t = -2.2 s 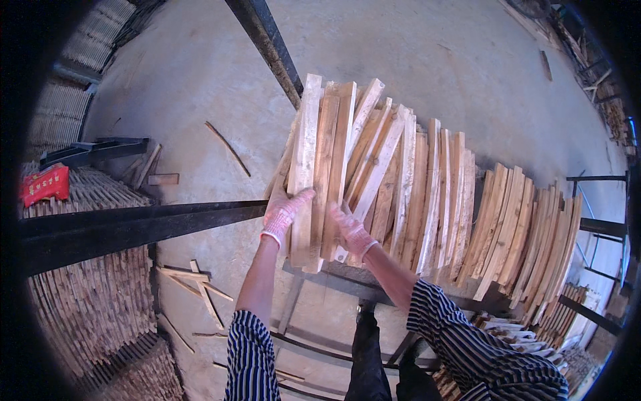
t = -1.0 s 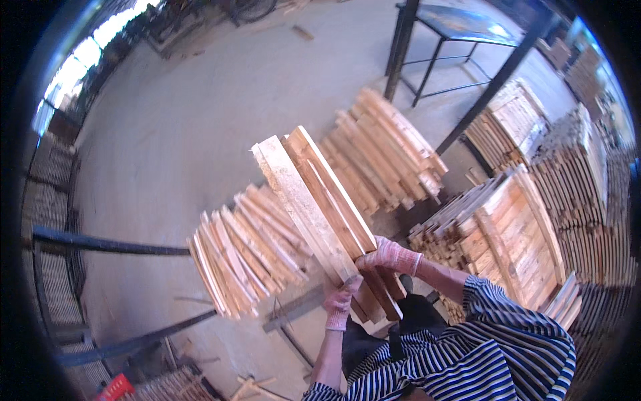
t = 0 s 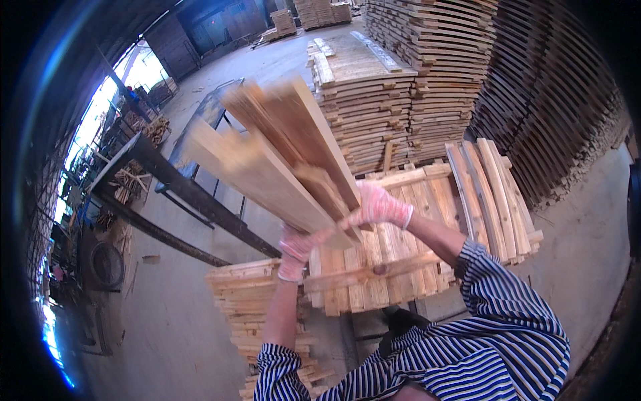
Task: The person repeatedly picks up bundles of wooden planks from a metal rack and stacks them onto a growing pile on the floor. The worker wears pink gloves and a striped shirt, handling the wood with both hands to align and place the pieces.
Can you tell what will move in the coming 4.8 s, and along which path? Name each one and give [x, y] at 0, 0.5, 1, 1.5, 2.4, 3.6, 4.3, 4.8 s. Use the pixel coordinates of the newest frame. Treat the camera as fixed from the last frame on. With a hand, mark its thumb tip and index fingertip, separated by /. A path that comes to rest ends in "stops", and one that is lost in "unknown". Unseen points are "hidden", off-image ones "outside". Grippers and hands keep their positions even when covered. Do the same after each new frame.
bundle of wooden planks: [285, 170] [347, 151] [396, 221] [369, 224] [357, 232] [380, 230] [374, 226] [343, 237]
left hand: [329, 233]/[308, 202] [348, 193]/[343, 186] [360, 223]/[358, 228] [346, 216]/[333, 227] [332, 237]/[307, 235] [327, 227]/[324, 230] [326, 230]/[318, 233] [322, 229]/[315, 231]
right hand: [340, 230]/[335, 194] [364, 207]/[359, 188] [427, 222]/[434, 207] [359, 241]/[374, 220] [355, 236]/[372, 223] [424, 220]/[437, 203] [418, 215]/[423, 188] [392, 216]/[400, 196]

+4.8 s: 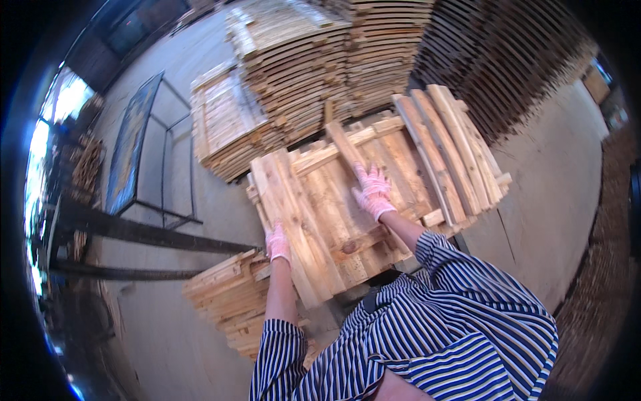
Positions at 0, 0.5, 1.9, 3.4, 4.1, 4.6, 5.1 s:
gray-edged curved wooden plank: [429, 158] [429, 158] [391, 166] [336, 208] stops
reddish curved wooden plank: [449, 152] [449, 152] [449, 152] [449, 152] [466, 131] [457, 140] [449, 142]
right hand: [346, 189]/[350, 165] [360, 186]/[365, 167] [372, 186]/[376, 163] [330, 215]/[328, 201] [457, 145]/[455, 129] [463, 151]/[456, 137] [449, 166]/[447, 143]

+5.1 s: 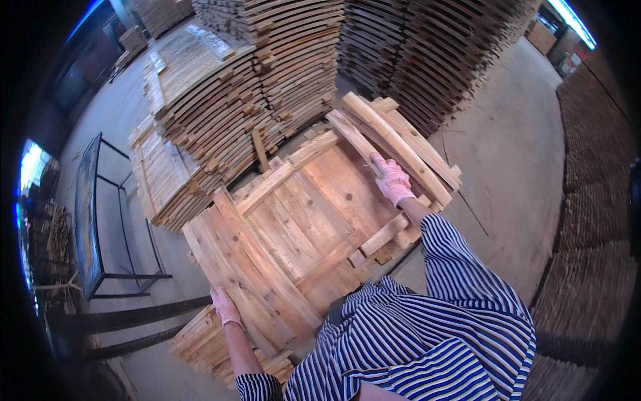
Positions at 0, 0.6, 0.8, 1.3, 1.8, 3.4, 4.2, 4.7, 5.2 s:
reddish curved wooden plank: [373, 160] [278, 254] [273, 256] stops
pale curved wooden plank: [399, 147] [399, 147] [391, 150] [401, 119] [401, 132] [285, 243] stops
tan curved wooden plank: [397, 149] [397, 149] [397, 149] [397, 149] [397, 149] [398, 140] [296, 235] [283, 236] [290, 238]
left hand: [217, 285]/[215, 281] [219, 285]/[220, 282] [217, 288]/[215, 285] [214, 293]/[212, 292] [215, 302]/[213, 300] [220, 288]/[217, 287] [214, 293]/[210, 289] [215, 283]/[226, 277] [298, 328]/[297, 336]
right hand: [381, 182]/[374, 158] [296, 233]/[300, 208] [374, 155]/[385, 132] [409, 136]/[403, 120] [403, 143]/[401, 124] [399, 153]/[397, 133] [301, 229]/[312, 213] [288, 243]/[294, 223] [289, 245]/[299, 230]

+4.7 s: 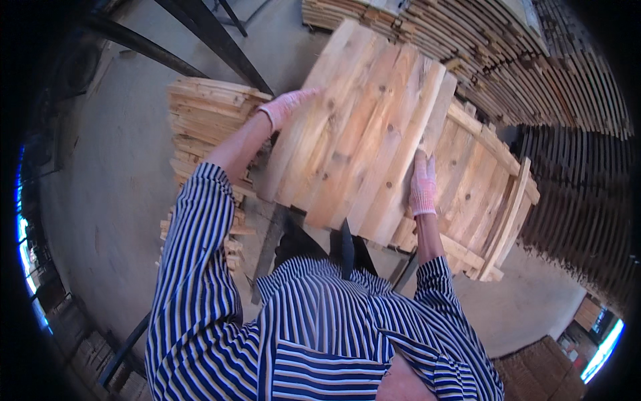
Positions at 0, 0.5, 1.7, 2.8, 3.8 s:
tan curved wooden plank: [426, 150] [428, 160] [319, 195] hidden hidden
bundle of wooden planks: hidden hidden [202, 233] [195, 236] [182, 250]
left hand: [320, 91]/[330, 99] [338, 218]/[321, 218] [256, 279]/[260, 280] [232, 238]/[240, 229] [244, 265]/[243, 260]
right hand: [414, 155]/[427, 149] [414, 159]/[421, 157] [361, 203]/[380, 180] [208, 232]/[210, 211] [220, 253]/[218, 243]

